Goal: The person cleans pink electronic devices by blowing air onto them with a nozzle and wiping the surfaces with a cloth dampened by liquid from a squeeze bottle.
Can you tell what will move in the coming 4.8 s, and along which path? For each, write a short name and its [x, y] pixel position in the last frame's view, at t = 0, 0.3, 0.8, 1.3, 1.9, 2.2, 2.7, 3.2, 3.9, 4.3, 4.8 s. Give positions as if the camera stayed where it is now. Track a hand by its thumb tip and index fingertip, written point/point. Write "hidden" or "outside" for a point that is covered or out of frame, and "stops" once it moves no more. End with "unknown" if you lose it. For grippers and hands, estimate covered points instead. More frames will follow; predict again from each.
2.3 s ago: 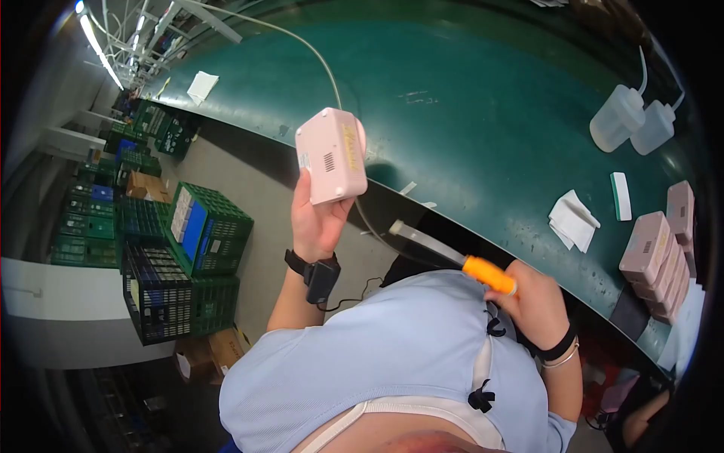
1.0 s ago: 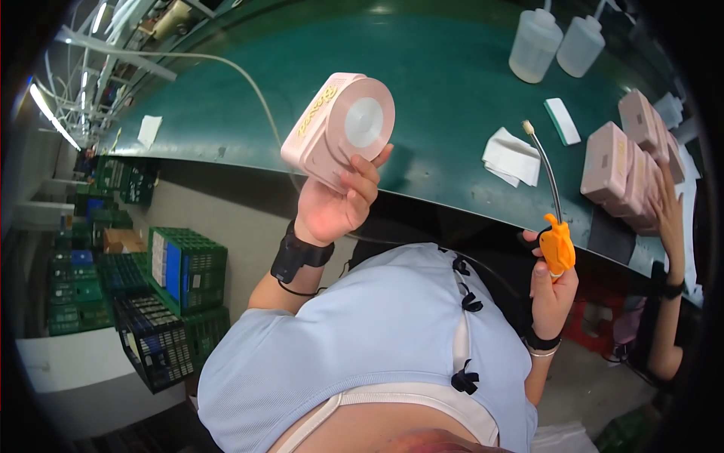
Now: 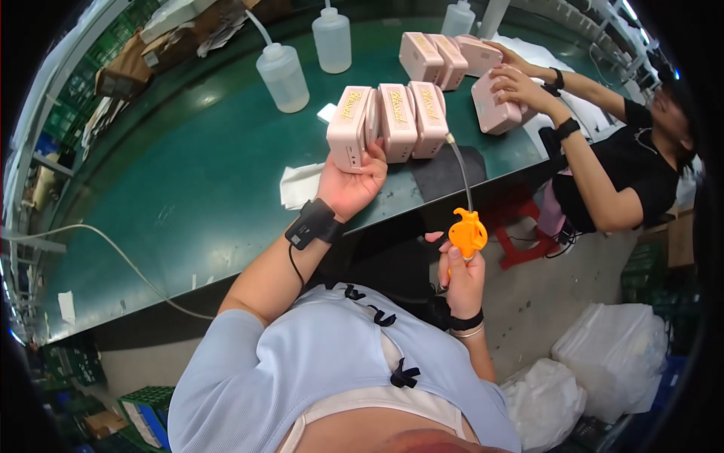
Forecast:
pink electronic device with gold lettering: [353, 127] [369, 123] [395, 127] [395, 118] [395, 118] [395, 118] hidden hidden hidden hidden hidden
orange air blow gun with metal nozzle: [467, 234] [468, 231] [467, 228] [437, 242] [209, 173] [205, 166] [201, 176] [147, 240] [142, 241] [154, 242] [159, 243]
left hand: [348, 138]/[380, 138] [368, 133]/[394, 132] [376, 140]/[410, 147] [352, 154]/[372, 173] [251, 250]/[256, 225] [202, 236]/[212, 226] [213, 243]/[214, 229] [188, 275]/[183, 271] [168, 266]/[172, 275] [174, 267]/[175, 276] [176, 267]/[176, 272]
right hand: [454, 246]/[444, 250] [455, 242]/[446, 247] [455, 240]/[446, 245] [423, 261]/[417, 248] [233, 237]/[220, 205] [349, 190]/[350, 174] [413, 200]/[415, 197] [408, 181]/[408, 178] [410, 163]/[410, 163] [403, 168]/[405, 166] [403, 170]/[406, 168]

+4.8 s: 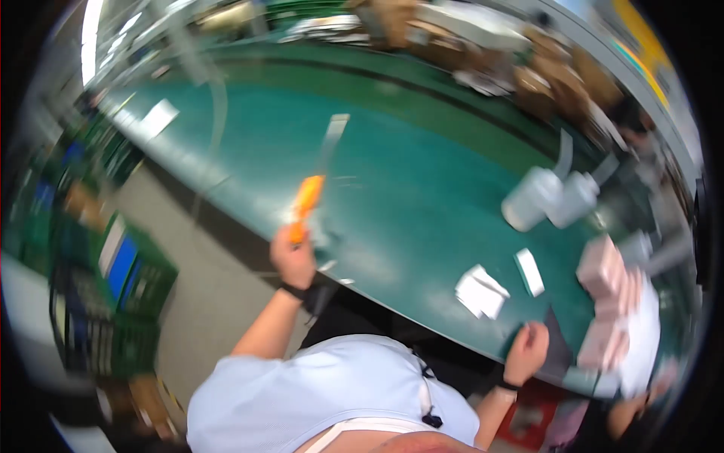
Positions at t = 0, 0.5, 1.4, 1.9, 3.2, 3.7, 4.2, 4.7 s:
orange air blow gun with metal nozzle: [309, 195] [280, 197] [277, 201] [272, 205] [308, 195] [282, 198] [296, 199] [323, 202]
left hand: [306, 228]/[299, 230] [290, 227]/[285, 232] [282, 231]/[279, 234] [277, 229]/[272, 231] [300, 224]/[291, 224] [283, 226]/[274, 225] [294, 228]/[285, 228] [306, 230]/[297, 231]
right hand: [530, 327]/[531, 327] [524, 325]/[526, 326] [517, 328]/[521, 326] [517, 328]/[522, 326] [525, 321]/[527, 322] [516, 318]/[520, 318] [517, 319]/[519, 319] [526, 319]/[528, 317]

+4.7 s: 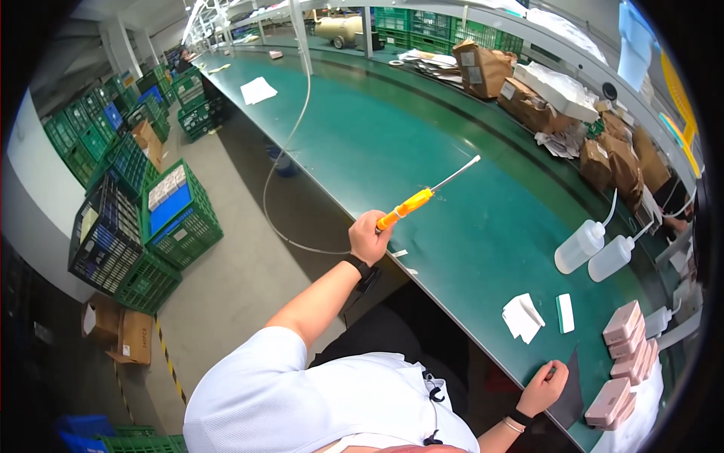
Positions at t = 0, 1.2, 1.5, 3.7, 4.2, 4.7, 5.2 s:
orange air blow gun with metal nozzle: [414, 203] [535, 414] [562, 452] [556, 433] stops
left hand: [392, 222]/[383, 219] [469, 383]/[494, 374] [432, 272]/[437, 252] [270, 284]/[307, 189] [527, 199]/[514, 187] [527, 213]/[522, 196] [523, 226]/[522, 200]
right hand: [552, 365]/[554, 363] [517, 384]/[548, 365] [556, 432]/[572, 428] [562, 365]/[562, 362] [563, 365]/[560, 365] [559, 374]/[557, 373] [552, 366]/[551, 368]

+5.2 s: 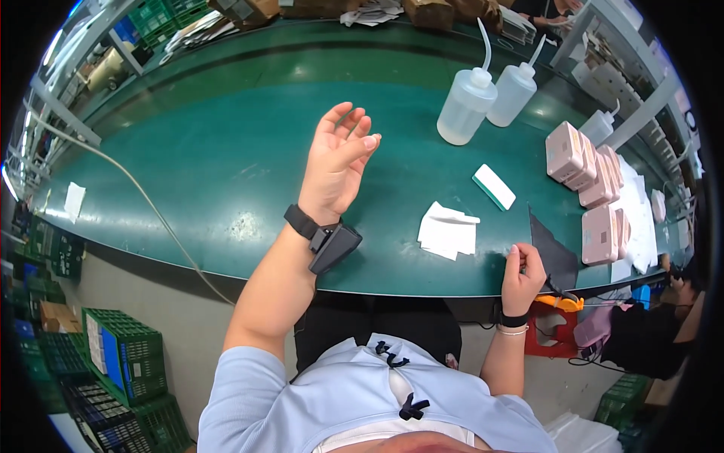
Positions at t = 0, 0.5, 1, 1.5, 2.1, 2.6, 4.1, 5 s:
left hand: [372, 139]/[351, 106] [379, 151]/[357, 108] [364, 132]/[366, 115] [368, 134]/[366, 117] [370, 135]/[360, 104] [365, 134]/[346, 102] [293, 120]/[309, 113] [262, 119]/[287, 110]

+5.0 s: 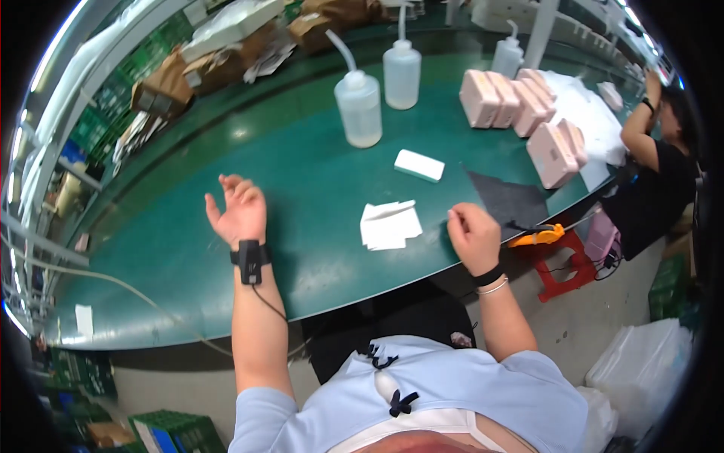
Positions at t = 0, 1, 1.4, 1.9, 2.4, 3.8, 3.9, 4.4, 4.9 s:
left hand: [206, 195]/[221, 180] [227, 180]/[241, 168] [230, 180]/[246, 167] [225, 184]/[241, 169] [224, 185]/[240, 169] [237, 180]/[244, 171] [237, 181]/[241, 173] [250, 180]/[254, 171] [257, 179]/[259, 171]

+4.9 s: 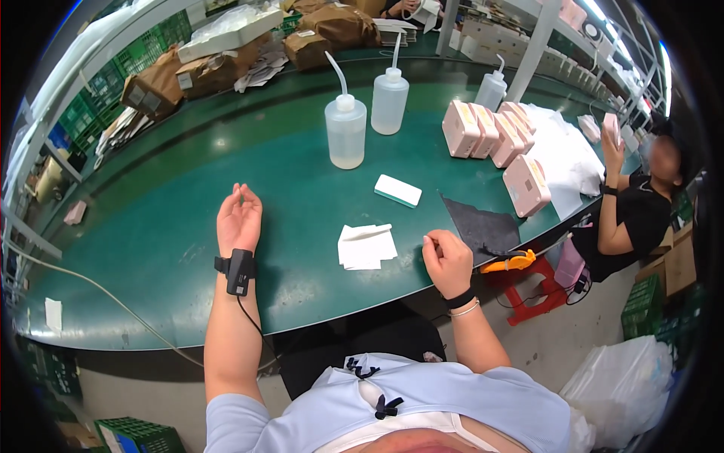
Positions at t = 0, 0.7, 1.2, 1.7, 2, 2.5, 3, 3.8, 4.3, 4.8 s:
left hand: [237, 193]/[239, 185] [239, 184]/[242, 180] [232, 183]/[242, 176] [224, 189]/[231, 184] [218, 191]/[229, 182] [212, 195]/[224, 185] [209, 199]/[220, 189] [205, 201]/[215, 193] [211, 201]/[222, 191] [209, 198]/[220, 189]
right hand: [429, 239]/[431, 240] [434, 229]/[436, 228] [436, 228]/[437, 227] [429, 231]/[432, 229] [428, 236]/[430, 233] [428, 235]/[430, 233] [422, 236]/[425, 235] [428, 232]/[429, 227] [381, 250]/[376, 221] [418, 261]/[399, 222]

